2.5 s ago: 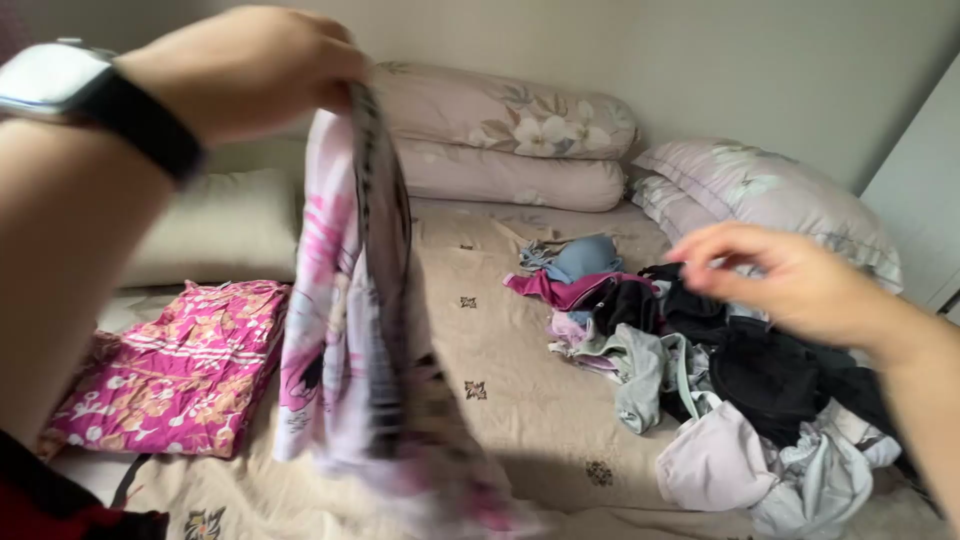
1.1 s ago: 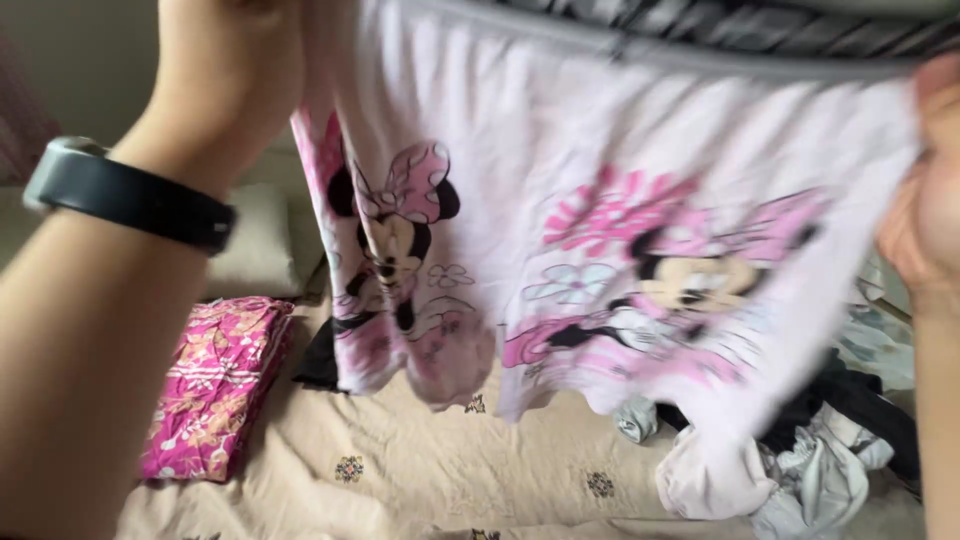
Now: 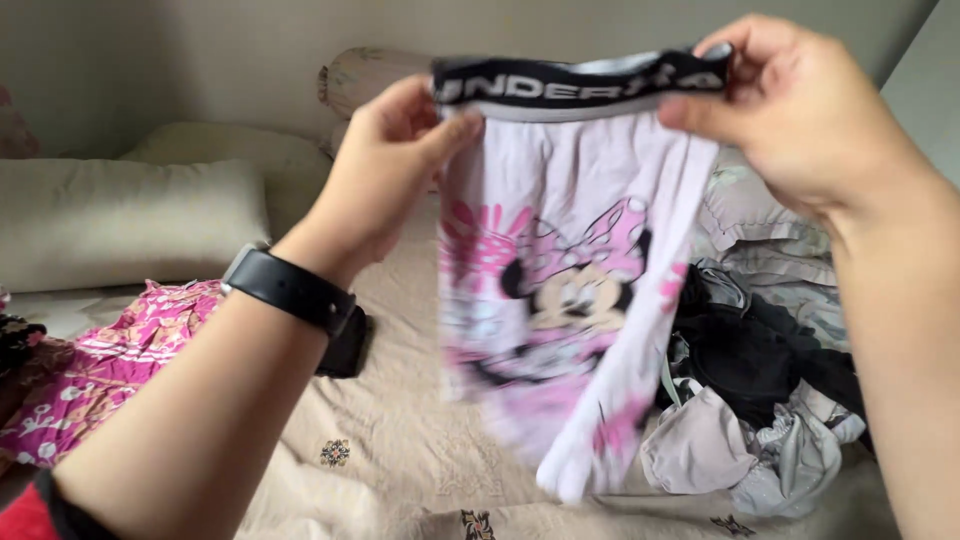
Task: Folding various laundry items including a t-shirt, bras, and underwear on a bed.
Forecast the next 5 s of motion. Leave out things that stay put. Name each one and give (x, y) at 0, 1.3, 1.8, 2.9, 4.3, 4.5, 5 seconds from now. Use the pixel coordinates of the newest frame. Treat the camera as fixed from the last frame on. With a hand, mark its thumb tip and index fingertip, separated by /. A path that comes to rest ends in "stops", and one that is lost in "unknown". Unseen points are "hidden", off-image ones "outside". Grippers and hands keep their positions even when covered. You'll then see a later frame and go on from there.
pale pink Minnie Mouse shorts: (570, 270) (448, 411) (440, 407) (433, 409) (473, 442) (471, 444) (463, 426)
left hand: (472, 120)/(476, 107) (344, 437)/(313, 422) (353, 464)/(368, 446) (361, 475)/(357, 455) (321, 518)/(366, 456) (331, 500)/(356, 470) (318, 452)/(335, 448)
right hand: (671, 110)/(689, 73) (503, 425)/(500, 399) (577, 422)/(589, 410) (558, 429)/(566, 431) (642, 524)/(607, 489) (648, 519)/(619, 492) (606, 377)/(592, 358)

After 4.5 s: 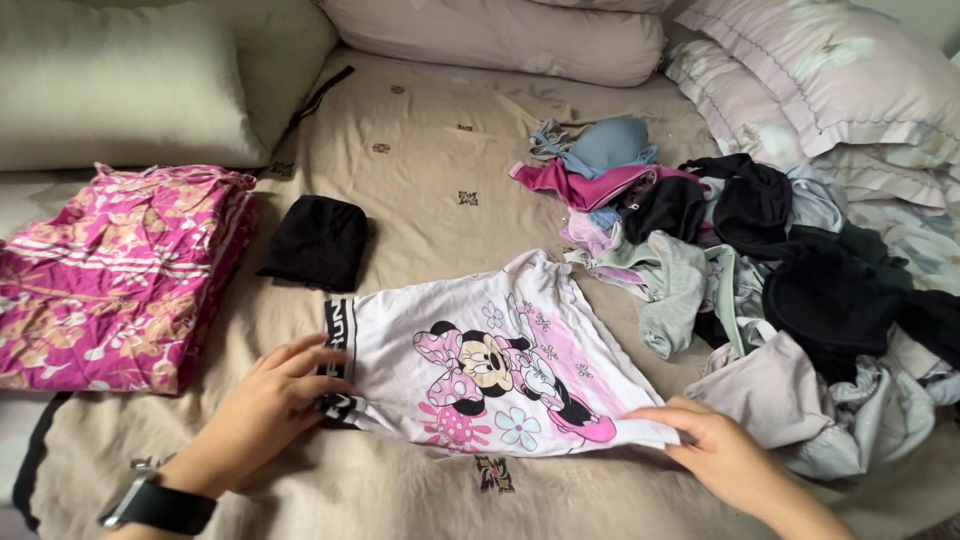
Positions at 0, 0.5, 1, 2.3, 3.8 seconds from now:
pale pink Minnie Mouse shorts: (477, 363) (470, 345) (453, 316) (456, 301) (526, 356)
left hand: (317, 414)/(346, 384) (301, 361)/(322, 356) (326, 324)/(325, 308) (317, 309)/(298, 272) (545, 281)/(513, 232)
right hand: (662, 452)/(634, 422) (643, 303)/(629, 280) (568, 269)/(571, 240) (612, 275)/(612, 254) (619, 277)/(563, 293)

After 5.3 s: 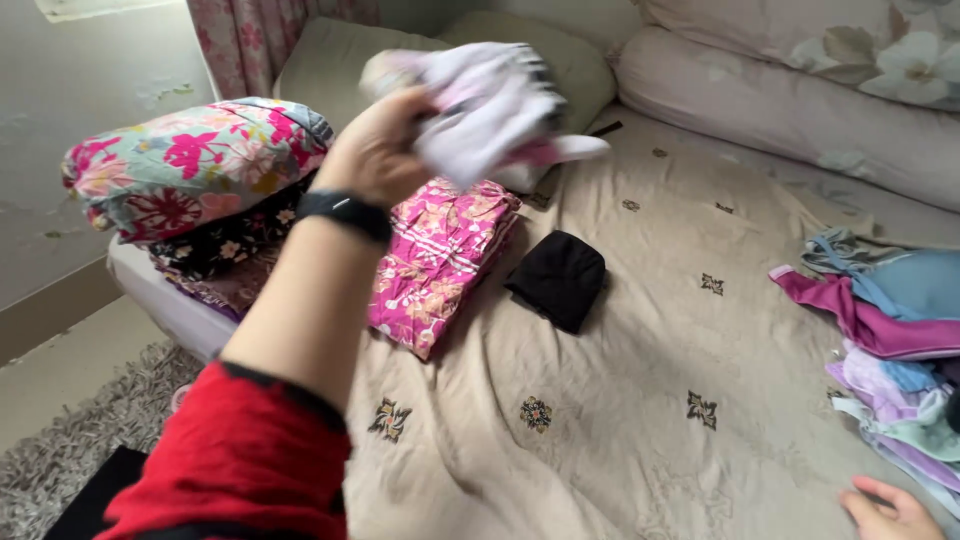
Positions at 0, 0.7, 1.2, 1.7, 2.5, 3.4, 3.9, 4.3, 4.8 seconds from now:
pale pink Minnie Mouse shorts: (480, 112) (426, 249) hidden hidden (575, 267) stops
light grey underwear: outside outside outside outside outside (899, 508) (739, 465) outside outside
left hand: (445, 96)/(452, 74) (406, 256)/(415, 250) (636, 299)/(646, 227) (752, 420)/(769, 389) (748, 435)/(758, 400) outside (800, 149)/(851, 158) (781, 156)/(833, 179) (951, 243)/outside
right hand: (842, 491)/(856, 481) (858, 502)/(870, 488) (839, 485)/(857, 474) (857, 495)/(879, 483) outside outside (748, 467)/(753, 413) outside outside/(842, 339)

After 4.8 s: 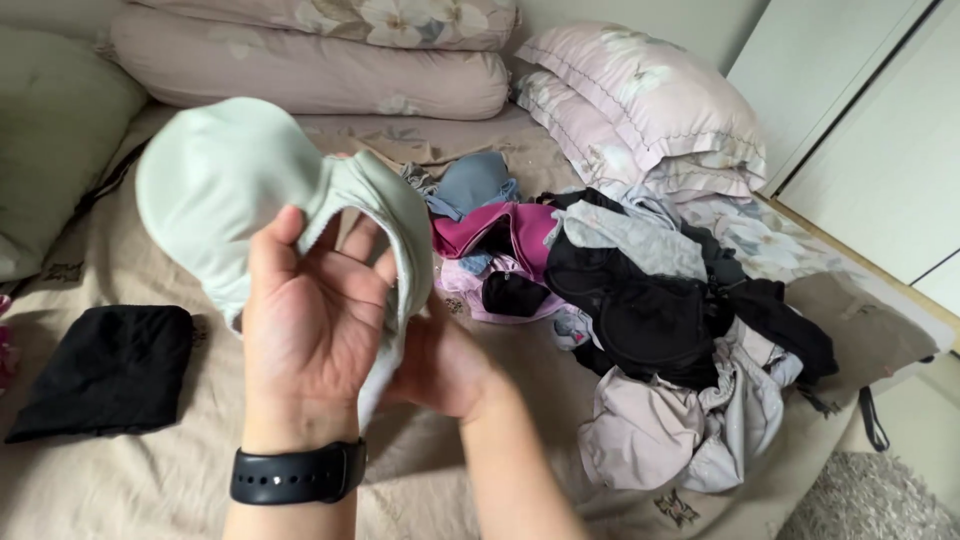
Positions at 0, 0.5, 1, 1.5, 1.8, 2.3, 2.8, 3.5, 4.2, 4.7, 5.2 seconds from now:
pale green bra: (293, 210) (483, 261) (439, 243) (385, 386) (375, 393) (378, 404) stops
lilac bra: (480, 293) (480, 293) (480, 293) (480, 293) (480, 293) (547, 260) (546, 203) (231, 267) (252, 292) (345, 271) (325, 282)
left hand: (288, 205)/(338, 170) (396, 377)/(372, 372) (340, 279)/(372, 267) (252, 442)/(270, 388) (280, 382)/(279, 346) (317, 375)/(320, 340) (460, 352)/(440, 222) (234, 241)/(272, 226) (190, 265)/(226, 244) (278, 248)/(305, 240) (197, 290)/(189, 327)
right hand: (425, 275)/(352, 299) (597, 221)/(549, 196) (576, 221)/(504, 180) (456, 352)/(487, 339) (517, 310)/(515, 315) (674, 250)/(655, 237) (554, 265)/(558, 221) (372, 360)/(393, 296) (449, 299)/(453, 278) (534, 255)/(557, 228) (514, 265)/(523, 182)

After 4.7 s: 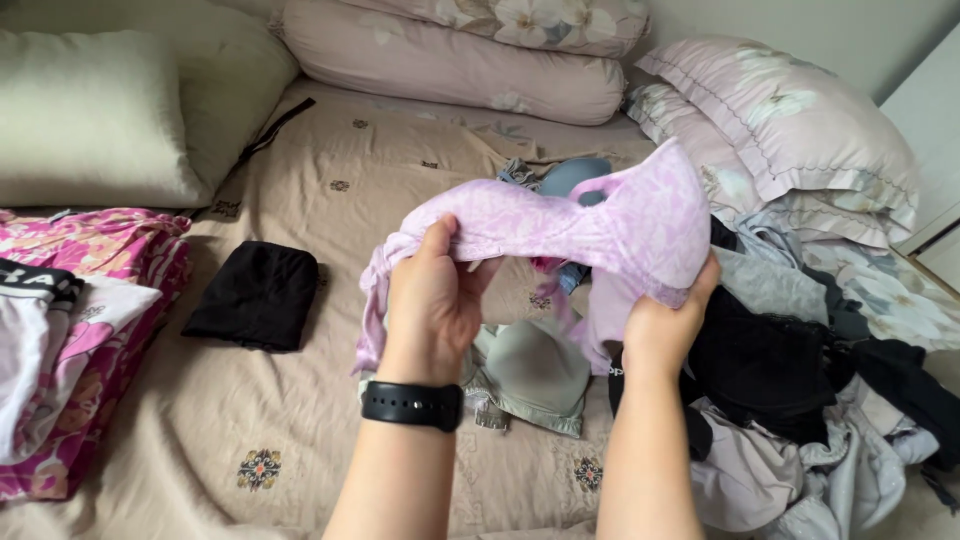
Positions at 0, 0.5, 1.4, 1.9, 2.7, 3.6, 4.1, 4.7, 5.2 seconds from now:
lilac bra: (555, 233) (526, 241) (550, 263) (500, 354) (500, 357) (490, 369) stops
magenta bra: (575, 230) (575, 230) (575, 230) (575, 230) (575, 230) (648, 193) (517, 70) (427, 172) (447, 124)
left hand: (445, 216)/(466, 213) (363, 244)/(349, 274) (455, 259)/(450, 263) (385, 316)/(392, 331) (392, 331)/(345, 280) (412, 253)/(421, 235) (486, 184)/(437, 114) (330, 221)/(250, 170) (354, 196)/(342, 141)
right hand: (668, 259)/(697, 236) (670, 260)/(687, 184) (663, 257)/(684, 252) (621, 327)/(601, 319) (596, 323)/(621, 321) (711, 139)/(727, 107) outside (552, 86)/(542, 67) (631, 52)/(611, 22)

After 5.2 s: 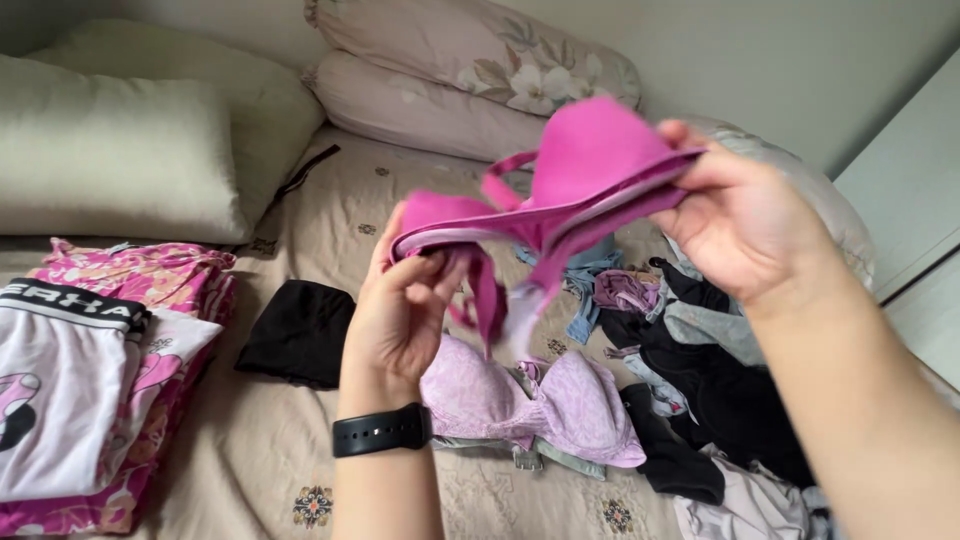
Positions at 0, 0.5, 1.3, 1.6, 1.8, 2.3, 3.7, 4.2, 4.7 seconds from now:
magenta bra: (540, 202) (575, 283) (558, 293) (567, 296) (565, 350) (522, 392) (505, 381) stops
blue bra: (588, 270) (588, 270) (588, 270) (588, 270) (588, 270) (588, 270) (588, 223) hidden hidden
small grey patterned garment: (536, 237) (536, 237) (536, 237) (536, 237) (536, 237) (536, 237) (539, 237) (490, 304) (497, 331)
left hand: (430, 250)/(414, 200) (446, 280)/(460, 278) (421, 278)/(459, 245) (412, 267)/(438, 247) (426, 301)/(443, 309) (394, 369)/(387, 365) (446, 294)/(431, 277) (503, 323)/(472, 279) (500, 276)/(437, 255)
right hand: (684, 157)/(668, 132) (693, 299)/(674, 292) (662, 332)/(660, 315) (660, 314)/(650, 293) (660, 355)/(640, 350) (605, 415)/(610, 415) (608, 209)/(607, 203) unknown

